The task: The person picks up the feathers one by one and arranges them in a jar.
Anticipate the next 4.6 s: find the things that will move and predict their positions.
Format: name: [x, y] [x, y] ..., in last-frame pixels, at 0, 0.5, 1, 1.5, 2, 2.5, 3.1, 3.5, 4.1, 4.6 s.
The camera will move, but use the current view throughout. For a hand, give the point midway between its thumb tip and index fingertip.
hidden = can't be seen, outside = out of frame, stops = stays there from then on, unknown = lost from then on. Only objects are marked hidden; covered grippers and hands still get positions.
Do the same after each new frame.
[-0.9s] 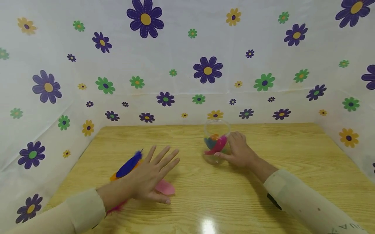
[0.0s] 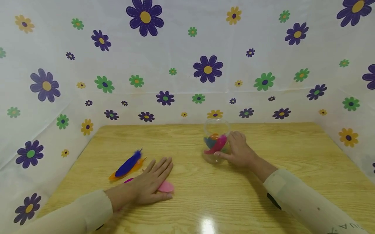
light pink feather: [164, 187] [164, 185] [166, 174] [162, 162] [160, 167] [163, 150] [179, 132] [191, 121] [204, 103] hidden
left hand: [168, 174] [168, 172] [168, 164] [167, 152] [169, 152] [171, 133] [185, 110] [192, 96] [201, 81] [209, 95]

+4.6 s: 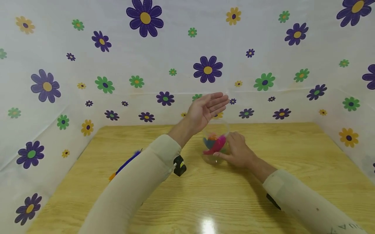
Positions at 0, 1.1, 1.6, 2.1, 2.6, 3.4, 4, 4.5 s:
dark blue feather: [128, 161] [128, 161] [128, 161] [128, 161] [128, 161] [132, 166] [142, 148] [137, 140]
left hand: [209, 95] [180, 116] [155, 126] [139, 142] [127, 156] [131, 160] [136, 154] [137, 140]

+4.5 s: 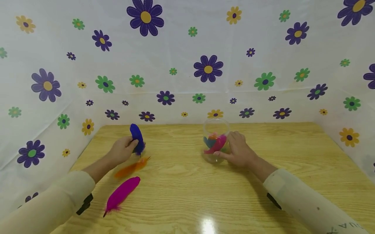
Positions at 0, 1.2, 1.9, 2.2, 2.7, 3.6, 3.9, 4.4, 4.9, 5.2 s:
dark blue feather: [138, 139] [150, 142] [159, 137] [163, 137] [171, 132] [197, 109] [207, 108] [213, 134] hidden hidden
left hand: [137, 140] [151, 135] [158, 131] [162, 128] [169, 124] [193, 102] [204, 100] [207, 106] [193, 114] [178, 123]

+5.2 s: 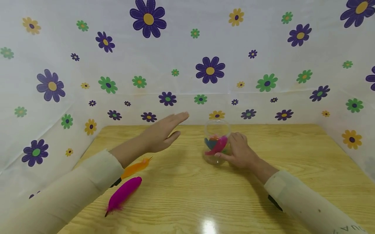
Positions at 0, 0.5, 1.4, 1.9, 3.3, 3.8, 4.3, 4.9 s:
orange feather: [134, 169] [134, 169] [134, 169] [134, 181] [143, 160] [142, 160] [147, 146] [167, 122]
left hand: [179, 124] [154, 135] [132, 168] [137, 168] [140, 146] [141, 144] [146, 132] [162, 111]

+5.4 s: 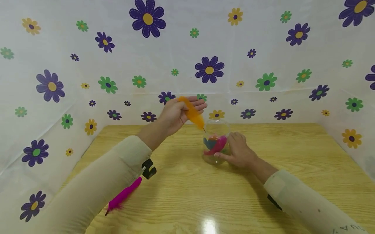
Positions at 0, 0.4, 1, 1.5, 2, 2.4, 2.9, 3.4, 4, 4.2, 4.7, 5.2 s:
orange feather: [192, 113] [206, 107] hidden hidden hidden hidden hidden hidden hidden hidden hidden hidden
magenta feather: [124, 195] [124, 195] [124, 195] [124, 195] [124, 195] [124, 195] [135, 183] [135, 182] [148, 178] [145, 181] [151, 165] [153, 162]
left hand: [187, 103] [202, 99] [205, 109] [191, 124] [175, 148] [155, 160] [129, 178] [124, 179] [148, 167] [148, 170] [151, 155] [157, 147]

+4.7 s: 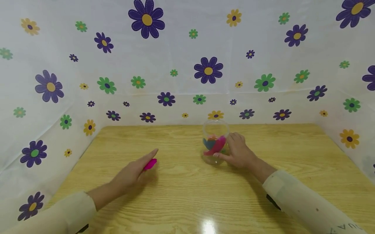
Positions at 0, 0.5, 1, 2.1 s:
magenta feather: [149, 165] [152, 163] [160, 142] [204, 103]
left hand: [150, 156] [156, 148] [167, 129] [207, 90]

